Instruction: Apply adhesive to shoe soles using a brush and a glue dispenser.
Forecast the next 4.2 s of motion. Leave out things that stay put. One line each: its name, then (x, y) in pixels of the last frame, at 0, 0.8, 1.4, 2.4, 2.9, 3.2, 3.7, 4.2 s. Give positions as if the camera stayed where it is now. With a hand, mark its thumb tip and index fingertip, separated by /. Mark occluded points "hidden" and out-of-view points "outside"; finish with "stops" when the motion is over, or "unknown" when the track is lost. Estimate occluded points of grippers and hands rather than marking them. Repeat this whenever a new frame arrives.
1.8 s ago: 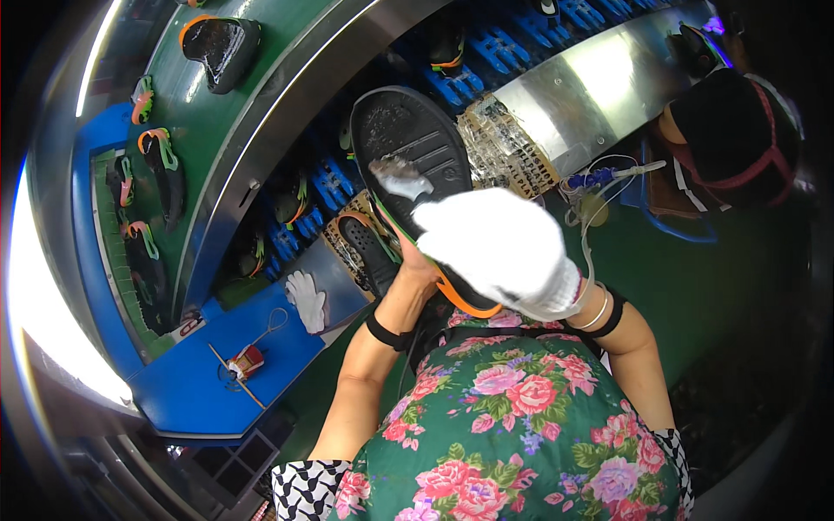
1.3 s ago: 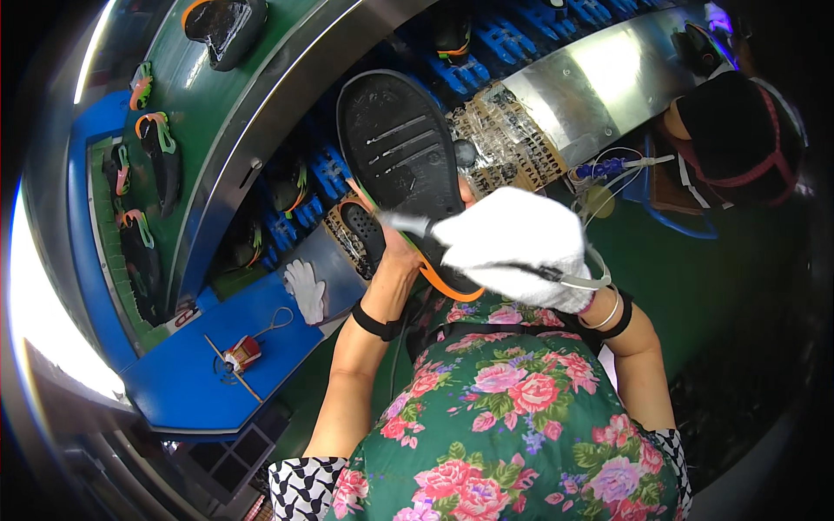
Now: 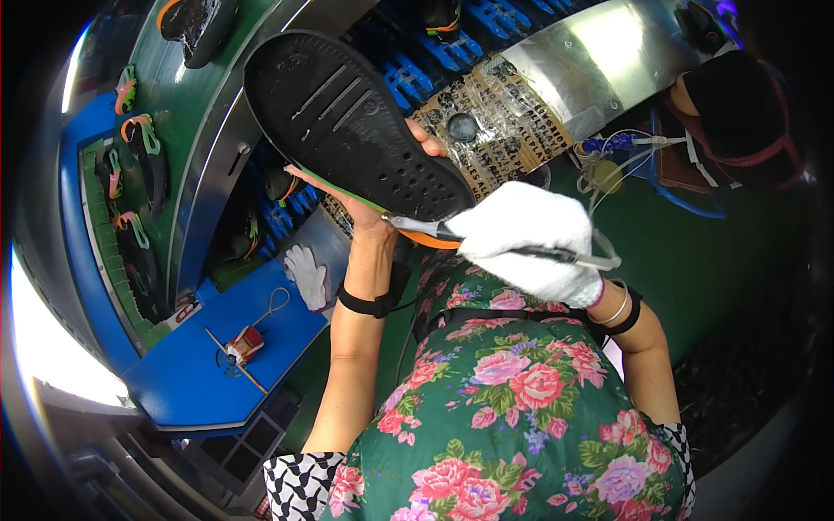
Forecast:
black shoe sole with orange and green trim: (358, 141) (365, 131) (372, 121) (406, 86) (416, 78) (419, 80) (434, 70) (453, 61)
glue brush with feed tube: (485, 241) (512, 232) (528, 245) (542, 233) (553, 226) (568, 208) (574, 207) (572, 221)
left hand: (279, 183)/(392, 114) (327, 146)/(417, 125) (337, 135)/(432, 120) (350, 106)/(463, 88) (358, 93)/(474, 87) (367, 92)/(475, 85) (376, 80)/(485, 74) (417, 80)/(511, 89)
right hand: (478, 254)/(470, 244) (503, 249)/(502, 237) (512, 256)/(508, 249) (528, 258)/(528, 248) (540, 238)/(538, 223) (560, 221)/(565, 212) (567, 221)/(573, 209) (561, 232)/(561, 216)

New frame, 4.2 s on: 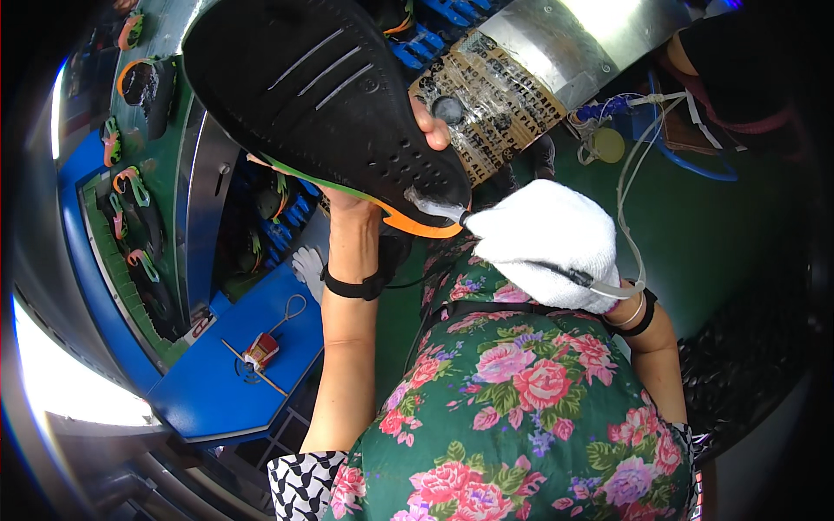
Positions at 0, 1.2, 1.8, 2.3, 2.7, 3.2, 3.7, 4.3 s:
black shoe sole with orange and green trim: (332, 108) (439, 99) (492, 132) (473, 132) (479, 139) (396, 120) (365, 115) (370, 113)
glue brush with feed tube: (506, 244) (517, 239) (532, 222) (555, 139) (569, 151) (577, 175) (572, 228) (564, 258)
left hand: (298, 145)/(410, 112) (311, 88)/(474, 74) (448, 80)/(508, 119) (405, 76)/(513, 111) (403, 101)/(511, 106) (371, 130)/(435, 110) (383, 103)/(337, 55) (408, 119)/(449, 110)
right hand: (497, 254)/(486, 243) (506, 263)/(486, 256) (528, 257)/(498, 257) (556, 144)/(545, 121) (546, 143)/(535, 125) (579, 199)/(588, 186) (581, 245)/(575, 243) (560, 302)/(532, 279)

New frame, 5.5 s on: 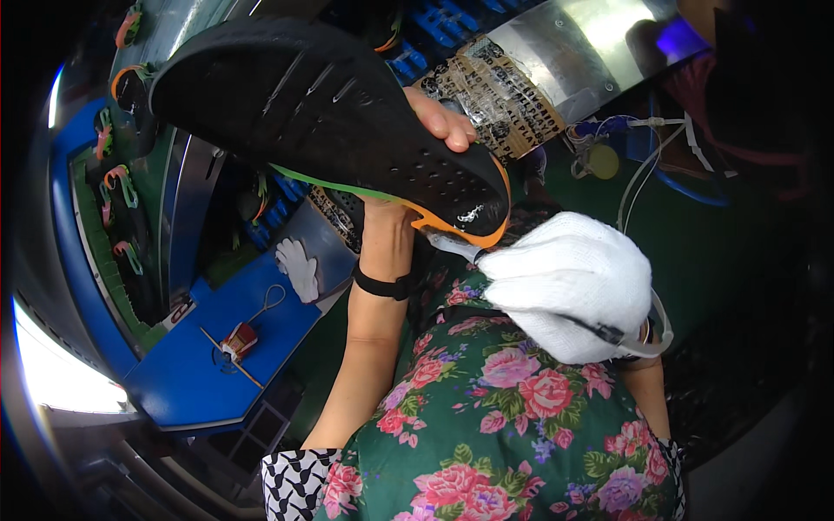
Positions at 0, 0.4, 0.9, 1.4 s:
black shoe sole with orange and green trim: (332, 126) (404, 103) (490, 125) (463, 111)
glue brush with feed tube: (524, 287) (551, 212) (556, 179) (556, 185)
left hand: (358, 142)/(425, 127) (357, 109)/(465, 100) (461, 138)/(478, 121) (398, 152)/(472, 107)
right hand: (518, 296)/(502, 295) (536, 224)/(539, 219) (527, 179)/(521, 162) (534, 190)/(533, 165)

